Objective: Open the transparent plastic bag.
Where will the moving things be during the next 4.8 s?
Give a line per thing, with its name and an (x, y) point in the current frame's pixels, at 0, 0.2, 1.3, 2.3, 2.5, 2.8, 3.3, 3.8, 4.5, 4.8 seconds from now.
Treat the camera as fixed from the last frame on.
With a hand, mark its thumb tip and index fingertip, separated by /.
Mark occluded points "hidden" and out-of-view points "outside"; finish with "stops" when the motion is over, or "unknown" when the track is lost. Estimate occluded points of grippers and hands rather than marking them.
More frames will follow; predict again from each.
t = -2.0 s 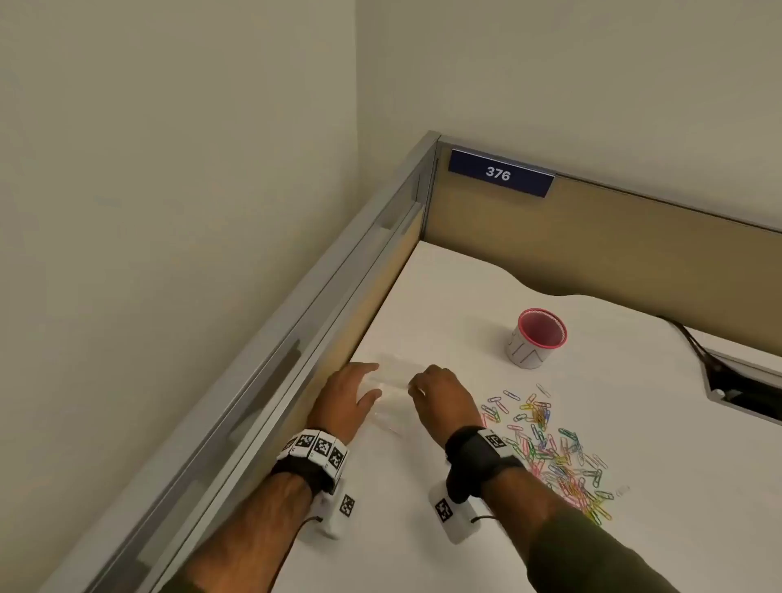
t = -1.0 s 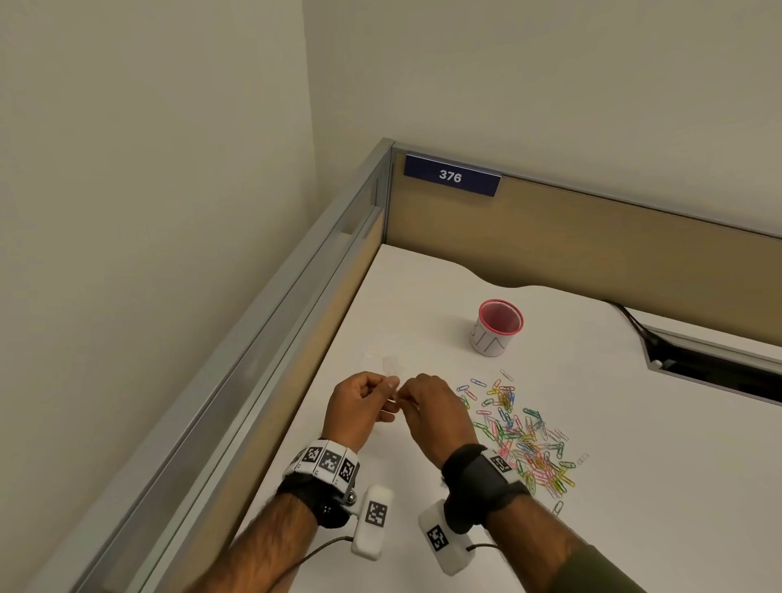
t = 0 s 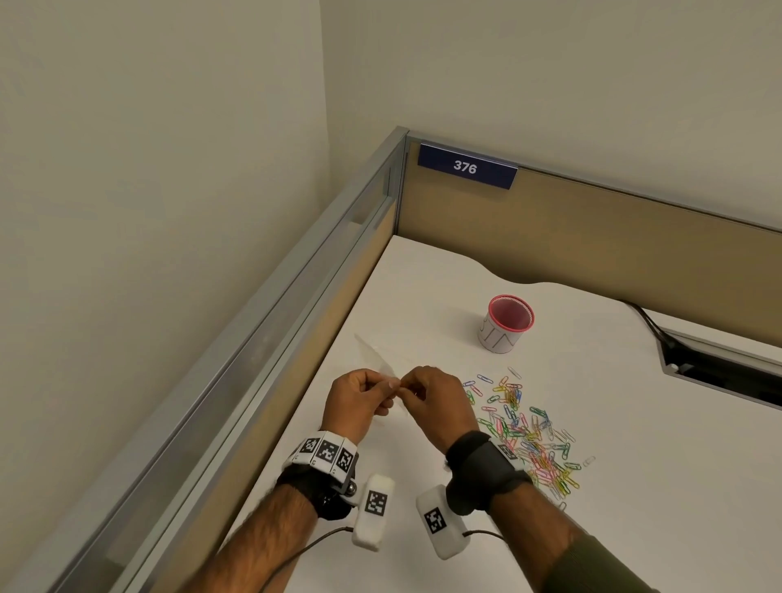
transparent plastic bag: (382, 363) (392, 369) (407, 387) (404, 387) (407, 388) (403, 384) (402, 379) (401, 380) (412, 382) (408, 398)
left hand: (394, 381)/(394, 385) (397, 386)/(392, 395) (390, 385)/(387, 390) (421, 408)/(396, 345) (412, 402)/(402, 360) (416, 401)/(406, 364) (421, 407)/(406, 347) (415, 401)/(406, 360) (433, 413)/(417, 364) (434, 414)/(421, 382)
right hand: (398, 386)/(400, 388) (414, 388)/(417, 389) (427, 385)/(428, 374) (419, 380)/(423, 387) (425, 376)/(427, 375) (396, 395)/(396, 378) (401, 390)/(397, 393) (404, 392)/(394, 376) (400, 404)/(404, 409) (406, 412)/(403, 414)

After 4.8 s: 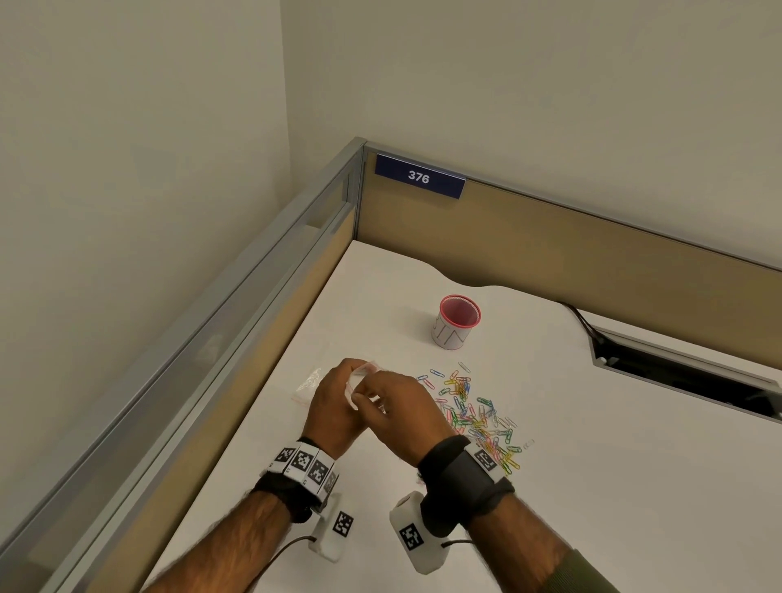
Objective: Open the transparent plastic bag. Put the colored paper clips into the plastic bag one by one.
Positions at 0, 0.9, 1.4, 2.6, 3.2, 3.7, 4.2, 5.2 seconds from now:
transparent plastic bag: (359, 384) (359, 378) (370, 380) (400, 377) (388, 376) (385, 374) (384, 376) (394, 379)
colored paper clips: (472, 418) (472, 418) (459, 409) (468, 387) (468, 387) (470, 380) (460, 397) (457, 389)
left hand: (385, 398)/(373, 370) (381, 390)/(364, 360) (392, 394)/(377, 360) (424, 392)/(410, 362) (407, 391)/(391, 361) (403, 387)/(388, 359) (402, 390)/(387, 361) (413, 395)/(396, 364)
right hand: (356, 394)/(354, 397) (519, 440)/(526, 433) (456, 448)/(482, 418) (413, 360)/(406, 355) (488, 388)/(483, 371) (464, 408)/(453, 395) (468, 410)/(467, 406) (451, 360)/(449, 356)

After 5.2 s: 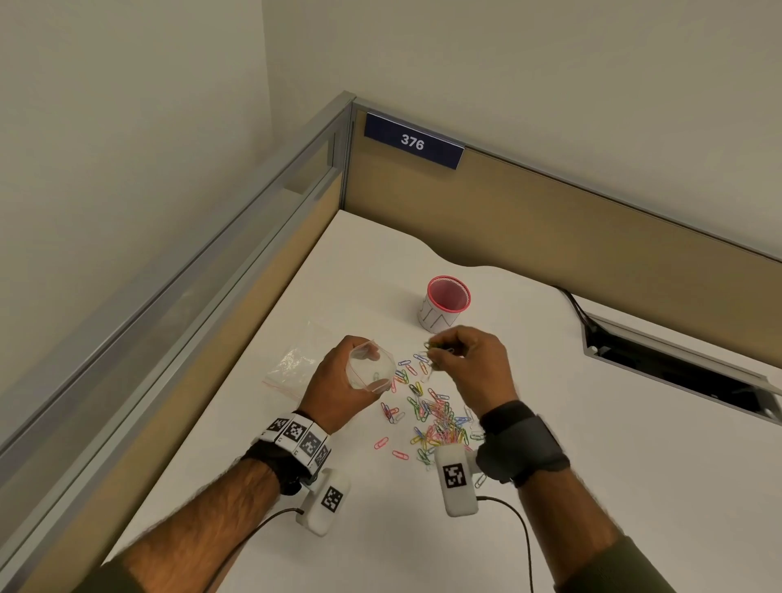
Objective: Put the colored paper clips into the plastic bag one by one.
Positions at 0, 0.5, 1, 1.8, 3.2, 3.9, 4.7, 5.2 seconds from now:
transparent plastic bag: (370, 368) (370, 368) (360, 367) (366, 372) (383, 371) (388, 372) (359, 364) (364, 363)
left hand: (390, 387)/(374, 352) (393, 383)/(381, 352) (379, 383)/(365, 352) (384, 389)/(372, 358) (401, 388)/(389, 356) (406, 388)/(392, 358) (380, 380)/(364, 350) (384, 379)/(368, 350)
right hand: (433, 352)/(431, 347) (370, 352)/(366, 347) (481, 423)/(471, 409) (460, 438)/(461, 434) (426, 346)/(427, 344) (440, 330)/(431, 325) (514, 440)/(507, 433) (441, 427)/(457, 408)

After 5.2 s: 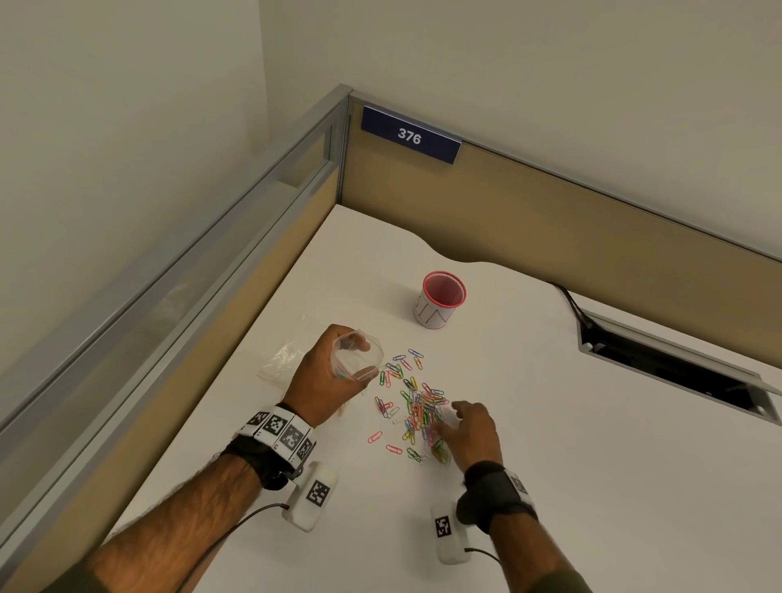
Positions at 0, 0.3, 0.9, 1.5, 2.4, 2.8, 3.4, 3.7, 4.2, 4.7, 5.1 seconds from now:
transparent plastic bag: (357, 357) (355, 357) (354, 355) (364, 360) (361, 360) (339, 349) (338, 345) (339, 347) (347, 355) (357, 358) (363, 360)
colored paper clips: (415, 407) (404, 399) (405, 400) (410, 406) (410, 406) (400, 396) (384, 400) (401, 416) (395, 415) (405, 419) (405, 419)
left hand: (377, 373)/(361, 344) (376, 374)/(359, 344) (373, 372)/(357, 342) (383, 374)/(368, 345) (380, 375)/(364, 346) (358, 364)/(342, 336) (358, 359)/(342, 331) (358, 361)/(342, 335) (367, 370)/(352, 342) (374, 373)/(359, 343) (380, 374)/(366, 344)
right hand: (435, 422)/(451, 404) (409, 421)/(422, 399) (420, 405)/(425, 407) (442, 370)/(438, 365) (443, 353)/(434, 348) (417, 371)/(406, 350) (369, 384)/(362, 373) (402, 401)/(399, 401) (409, 411)/(405, 406) (439, 395)/(438, 395) (388, 340)/(385, 335)

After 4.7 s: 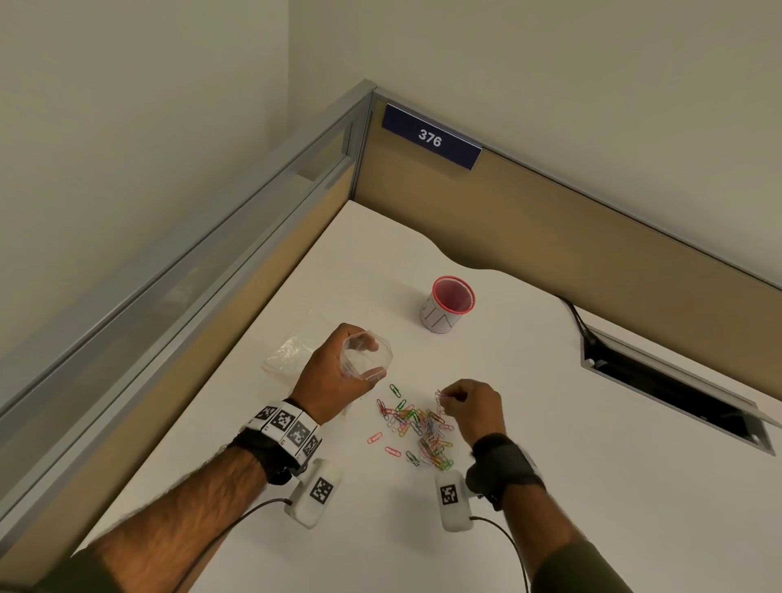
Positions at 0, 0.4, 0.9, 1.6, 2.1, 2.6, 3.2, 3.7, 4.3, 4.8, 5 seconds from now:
transparent plastic bag: (365, 358) (371, 361) (379, 360) (375, 358) (368, 360) (366, 358) (372, 361) (376, 363) (344, 343) stops
colored paper clips: (418, 430) (418, 430) (418, 430) (413, 425) (407, 423) (399, 417) (406, 422) (406, 422) (406, 422) (388, 434) (405, 429)
left hand: (382, 375)/(368, 344) (388, 376)/(376, 345) (397, 375)/(385, 348) (391, 375)/(378, 343) (387, 377)/(374, 346) (385, 374)/(372, 343) (388, 375)/(376, 345) (397, 377)/(385, 348) (363, 358)/(349, 328) stops
right hand: (442, 400)/(441, 400) (401, 343)/(397, 338) (423, 328)/(413, 322) (431, 437)/(432, 421) (426, 425)/(429, 414) (412, 423)/(408, 414) (442, 386)/(443, 379) (381, 352)/(378, 346) (406, 379)/(398, 377) (376, 402)/(370, 398) (404, 408)/(398, 407)

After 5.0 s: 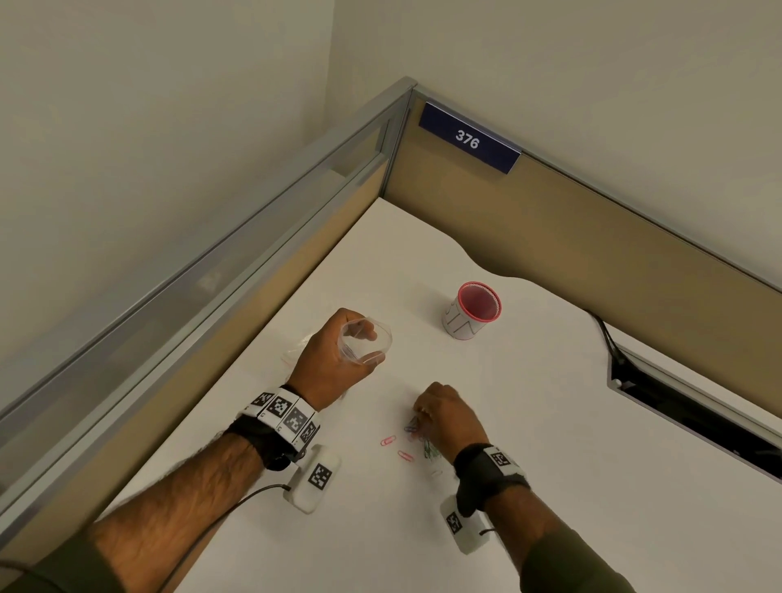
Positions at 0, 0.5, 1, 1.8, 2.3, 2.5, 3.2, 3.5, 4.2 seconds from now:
transparent plastic bag: (364, 342) (369, 347) (379, 355) (379, 358) (394, 364) (394, 367) (389, 362) (374, 356) (381, 359)
left hand: (379, 357)/(367, 330) (384, 362)/(373, 334) (394, 372)/(383, 341) (396, 374)/(385, 344) (411, 382)/(401, 352) (414, 383)/(406, 355) (406, 379)/(397, 350) (389, 372)/(379, 345) (397, 376)/(387, 346)
right hand: (420, 414)/(414, 412) (433, 430)/(425, 415) (448, 429)/(441, 430) (443, 427)/(435, 428) (454, 357)/(448, 350) (411, 356)/(400, 354) (460, 355)/(452, 348) (439, 433)/(431, 431) (384, 444)/(380, 434)

